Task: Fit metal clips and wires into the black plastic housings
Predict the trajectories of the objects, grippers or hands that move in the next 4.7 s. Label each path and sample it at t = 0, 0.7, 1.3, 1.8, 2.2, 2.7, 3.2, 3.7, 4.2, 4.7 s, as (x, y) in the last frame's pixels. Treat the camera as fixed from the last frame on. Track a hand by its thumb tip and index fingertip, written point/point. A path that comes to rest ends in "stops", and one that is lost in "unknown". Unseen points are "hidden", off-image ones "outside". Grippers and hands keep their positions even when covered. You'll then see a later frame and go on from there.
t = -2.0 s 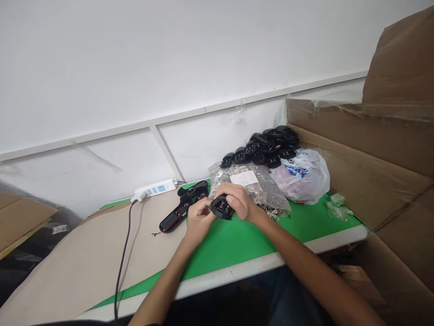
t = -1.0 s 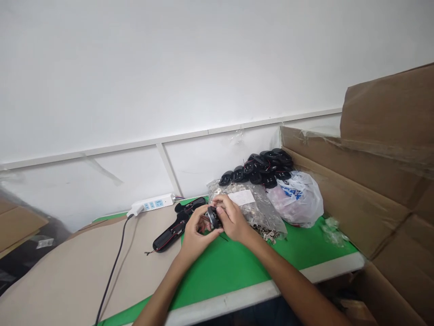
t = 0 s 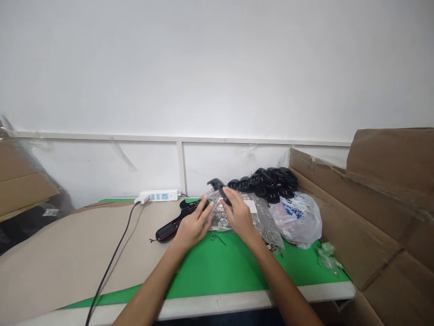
black plastic housing with wires: (219, 188) (247, 177) (244, 181) stops
black plastic housing with wires: (168, 231) (168, 231) (168, 231) (168, 231) (168, 231) (168, 231) (172, 226) (173, 223) (161, 223) (206, 200)
left hand: (210, 216)/(214, 204) (205, 210)/(202, 200) (197, 208)/(189, 203) (195, 206)/(186, 205) (192, 206)/(180, 207) (191, 203)/(181, 209) (181, 231)/(169, 228) (182, 229)/(171, 226) (166, 220)/(173, 224) (203, 197)/(215, 195)
right hand: (223, 202)/(221, 187) (248, 186)/(244, 176) (241, 189)/(244, 182) (238, 189)/(241, 184) (237, 189)/(240, 183) (257, 244)/(257, 239) (259, 243)/(256, 242) (264, 244)/(260, 245) (266, 246)/(262, 245) (266, 242)/(264, 242)

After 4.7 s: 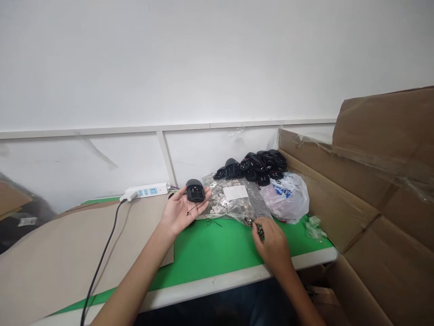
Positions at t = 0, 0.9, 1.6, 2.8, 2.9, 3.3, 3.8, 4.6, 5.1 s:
black plastic housing with wires: (195, 191) (208, 189) (221, 199) (228, 187) (223, 184) (205, 181) (205, 179) (204, 181) (203, 184)
small metal clip: (250, 222) (230, 175) hidden (242, 172) (237, 172) (216, 185) (210, 194) hidden hidden
left hand: (189, 189)/(203, 185) (206, 185)/(223, 190) (216, 191)/(223, 198) (226, 198)/(225, 198) (221, 195)/(220, 193) (209, 189)/(208, 185) (211, 192)/(210, 184) (207, 189)/(206, 182) (205, 190)/(205, 186)
right hand: (256, 225)/(253, 225) (231, 174)/(231, 175) (225, 175)/(227, 178) (243, 168)/(246, 171) (238, 169)/(241, 171) (217, 186)/(216, 187) (214, 195)/(209, 196) (212, 198)/(209, 191) (210, 199)/(208, 197)

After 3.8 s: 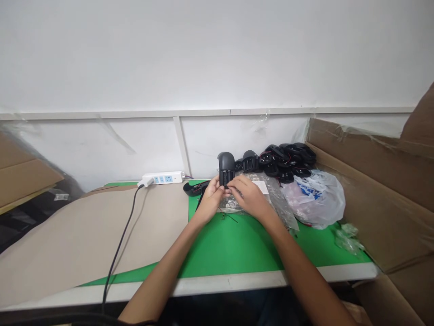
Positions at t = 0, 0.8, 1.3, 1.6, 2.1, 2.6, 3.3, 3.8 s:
black plastic housing with wires: (227, 169) (226, 172) (226, 175) (224, 177) (220, 183) (220, 183) (209, 175) (210, 182)
left hand: (229, 185)/(227, 175) (225, 181)/(223, 173) (223, 182)/(222, 178) (220, 184)/(219, 180) (213, 181)/(223, 183) (215, 182)/(221, 185) (221, 181)/(220, 184) (233, 188)/(220, 173)
right hand: (232, 188)/(226, 189) (229, 191)/(227, 183) (228, 191)/(225, 189) (225, 194)/(221, 193) (224, 197)/(218, 195) (225, 197)/(218, 195) (226, 190)/(230, 187) (233, 190)/(232, 186)

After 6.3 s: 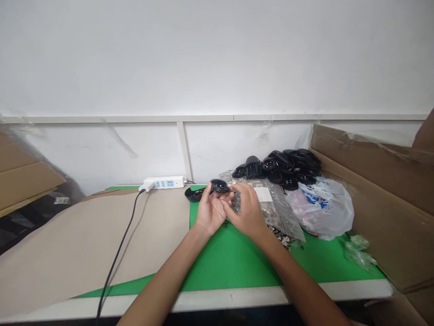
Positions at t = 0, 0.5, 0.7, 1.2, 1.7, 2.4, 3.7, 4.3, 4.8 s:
black plastic housing with wires: (219, 187) (220, 187) (221, 187) (221, 185) (215, 178) (226, 173) (215, 178) (219, 182) (223, 185)
left hand: (212, 183)/(223, 188) (217, 182)/(223, 185) (217, 183)/(223, 186) (220, 186)/(222, 189) (226, 188)/(222, 197) (232, 200)/(229, 198) (222, 186)/(227, 184) (226, 186)/(230, 194) (219, 183)/(230, 192)
right hand: (227, 200)/(231, 186) (229, 200)/(226, 195) (228, 201)/(225, 196) (227, 203)/(221, 198) (228, 200)/(227, 199) (231, 190)/(229, 189) (231, 197)/(226, 191) (229, 197)/(228, 191) (227, 200)/(224, 191)

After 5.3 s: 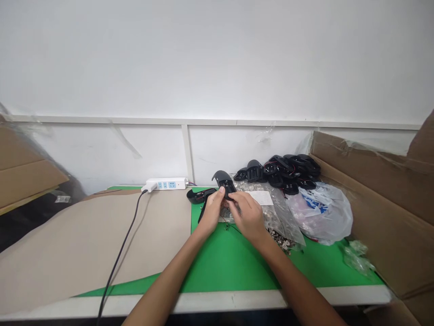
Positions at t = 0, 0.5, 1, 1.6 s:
black plastic housing with wires: (224, 184) (225, 186) (251, 166) (305, 166)
left hand: (224, 187)/(229, 198) (217, 186)/(221, 200) (221, 191)/(224, 195) (218, 189)/(219, 194)
right hand: (231, 202)/(227, 196) (232, 204)/(227, 200) (253, 181)/(251, 177) (310, 161)/(308, 158)

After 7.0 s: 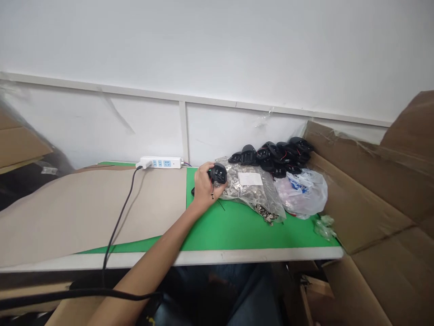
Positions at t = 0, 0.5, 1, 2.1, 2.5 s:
black plastic housing with wires: (217, 174) (220, 174) (221, 177) (222, 175) (232, 180)
small metal clip: hidden hidden (263, 216) (229, 159) (242, 163)
left hand: (225, 178)/(213, 165) (224, 182)/(219, 166) (224, 184)/(221, 168) (229, 181)/(219, 166) (243, 186)/(229, 170)

